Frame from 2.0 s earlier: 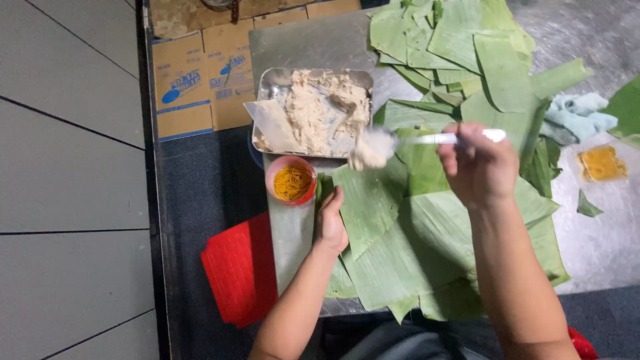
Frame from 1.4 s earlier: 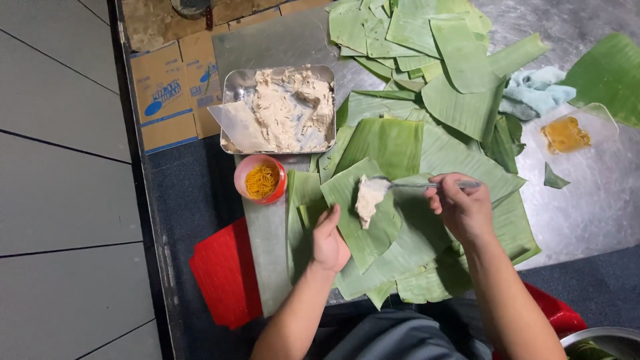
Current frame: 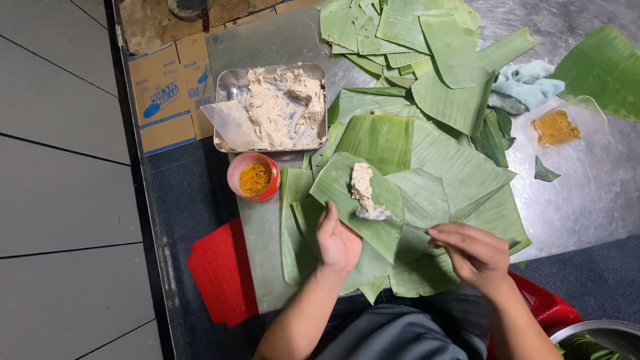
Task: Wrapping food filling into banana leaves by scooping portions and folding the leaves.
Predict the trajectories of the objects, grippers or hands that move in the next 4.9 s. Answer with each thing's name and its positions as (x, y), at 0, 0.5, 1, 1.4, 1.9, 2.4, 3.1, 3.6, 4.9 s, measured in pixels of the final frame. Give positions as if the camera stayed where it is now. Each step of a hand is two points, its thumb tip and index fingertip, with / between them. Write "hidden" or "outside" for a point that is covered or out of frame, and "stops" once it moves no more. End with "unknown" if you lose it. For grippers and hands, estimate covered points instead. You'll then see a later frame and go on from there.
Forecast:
metal spoon: (402, 224) (394, 216) (401, 208) (415, 189) (385, 221) (395, 205) (404, 212) (381, 228) (312, 99)
portion of pale filling paste: (362, 185) (360, 190) (365, 190) (365, 193) (364, 188) (362, 191) (363, 195) (357, 198) (345, 212)
left hand: (331, 201)/(343, 189) (327, 215)/(334, 210) (333, 211)/(337, 199) (335, 203)/(353, 192) (333, 202)/(344, 188) (330, 202)/(340, 186) (324, 200)/(339, 190) (319, 196)/(327, 192) (312, 195)/(323, 179)
right hand: (433, 238)/(429, 235) (432, 227)/(425, 226) (442, 223)/(434, 219) (445, 216)/(439, 210) (407, 252)/(404, 244) (418, 236)/(416, 228) (427, 244)/(426, 239) (402, 259)/(401, 248) (325, 104)/(320, 103)

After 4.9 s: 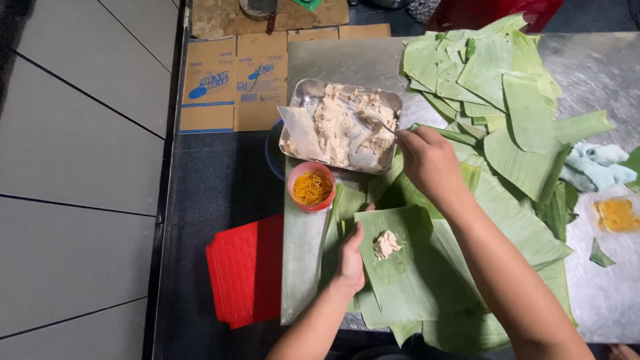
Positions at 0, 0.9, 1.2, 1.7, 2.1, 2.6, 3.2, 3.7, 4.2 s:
metal spoon: (388, 129) (373, 151) (375, 158) (367, 155) (377, 162) (425, 227) (447, 267) (490, 278) (479, 256)
small banana leaf piece: (390, 247) (383, 244) (381, 242) (379, 244) (375, 239) (378, 237) (424, 267) (427, 269) (417, 249)
portion of pale filling paste: (386, 244) (379, 241) (378, 238) (377, 240) (373, 237) (376, 236) (420, 256) (431, 260) (420, 241)
large pale banana leaf sheet: (420, 280) (420, 280) (420, 280) (420, 280) (420, 280) (420, 280) (396, 244) (382, 241) (375, 253)
left hand: (358, 219)/(368, 205) (351, 213)/(350, 202) (343, 217)/(349, 200) (345, 219)/(351, 203) (344, 220)/(353, 200) (344, 219)/(356, 203) (397, 230)/(416, 214) (395, 234)/(401, 229) (383, 232)/(391, 230)
right hand: (399, 137)/(395, 135) (380, 158)/(380, 159) (388, 162)/(390, 163) (381, 169)/(378, 169) (398, 161)/(395, 167) (451, 238)/(445, 234) (474, 277)/(470, 269) (519, 293)/(516, 284) (517, 279)/(508, 271)

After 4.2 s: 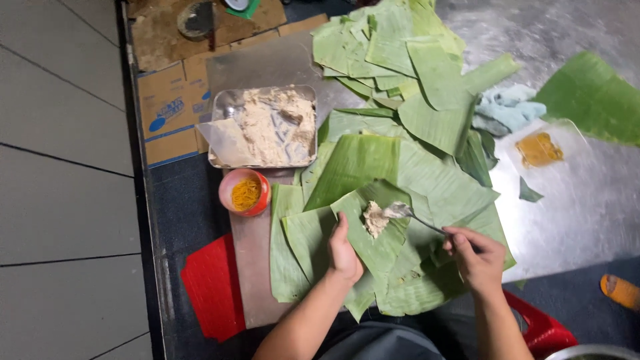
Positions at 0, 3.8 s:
small banana leaf piece: (372, 228) (392, 268)
portion of pale filling paste: (374, 219) (389, 260)
large pale banana leaf sheet: (345, 240) (341, 227)
left hand: (336, 219)/(346, 215) (364, 242)/(361, 236)
right hand: (457, 234)/(449, 229) (426, 255)/(396, 244)

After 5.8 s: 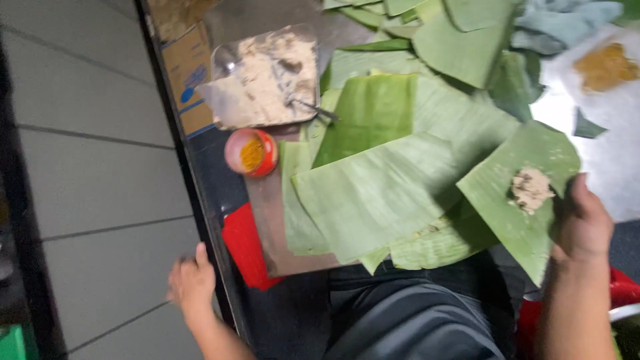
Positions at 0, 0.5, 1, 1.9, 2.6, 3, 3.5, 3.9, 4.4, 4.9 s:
small banana leaf piece: (522, 195) (505, 200) (504, 200) (436, 182) (415, 190) (415, 190) (416, 192) (423, 191) (424, 179) (427, 185)
portion of pale filling paste: (531, 189) (507, 202) (512, 201) (437, 181) (409, 192) (417, 197) (417, 197) hidden hidden hidden
large pale banana leaf sheet: (375, 195) (376, 192) (398, 189) (424, 128) stops
left hand: (199, 244)/(193, 261) (292, 197)/(312, 173) (321, 231)/(321, 235) (434, 244)/(433, 246) (414, 237)/(419, 240) (414, 237)/(408, 230) (404, 223)/(396, 218) (402, 192)/(394, 193) (397, 182)/(393, 179) (400, 190)/(400, 174)
right hand: (578, 175)/(555, 159) (562, 181)/(544, 179) (563, 179)/(557, 197) (463, 149)/(456, 158) (424, 162)/(423, 182) (432, 236)/(432, 211) (464, 214)/(463, 214) (468, 185)/(480, 167) (401, 201)/(405, 180) (406, 209)/(407, 189)

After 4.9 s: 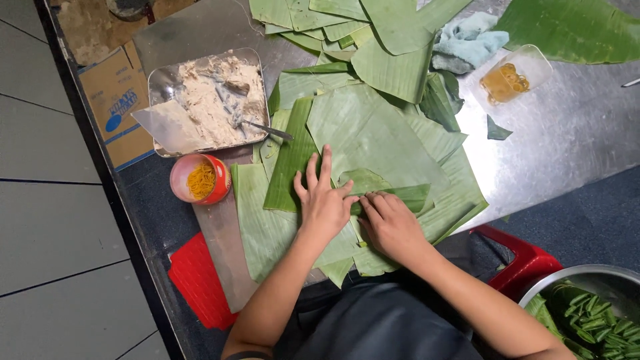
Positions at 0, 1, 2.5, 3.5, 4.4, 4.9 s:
left hand: (354, 202)/(352, 186) (360, 207)/(353, 186) (376, 230)/(376, 217) (374, 234)/(369, 201) (366, 240)/(349, 197) (370, 239)/(350, 197)
right hand: (362, 219)/(361, 200) (370, 225)/(368, 205) (380, 224)/(379, 211) (383, 218)/(378, 196) (348, 245)/(366, 197) (384, 233)/(405, 194)

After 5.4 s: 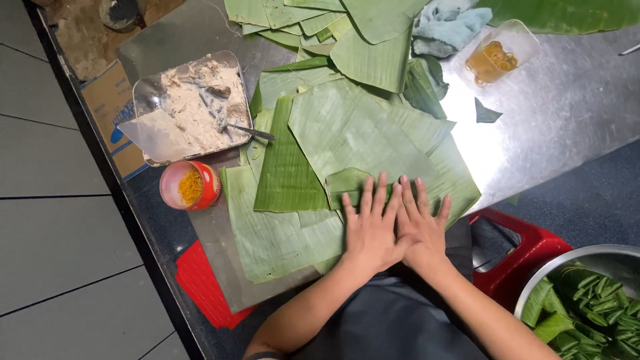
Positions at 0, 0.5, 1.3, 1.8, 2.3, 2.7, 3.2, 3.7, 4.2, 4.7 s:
left hand: (420, 242)/(400, 186) (411, 232)/(385, 184) (374, 228)/(346, 189) (350, 231)/(333, 191) (352, 229)/(332, 190) (359, 222)/(331, 189) (359, 222)/(331, 188) (349, 228)/(336, 189) (358, 223)/(333, 187) (358, 222)/(334, 186)
right hand: (380, 221)/(397, 184) (378, 226)/(396, 185) (377, 220)/(396, 184) (322, 235)/(339, 188) (348, 227)/(359, 187) (366, 221)/(375, 186) (378, 219)/(395, 182) (323, 240)/(337, 191) (350, 228)/(358, 189) (381, 216)/(397, 180)

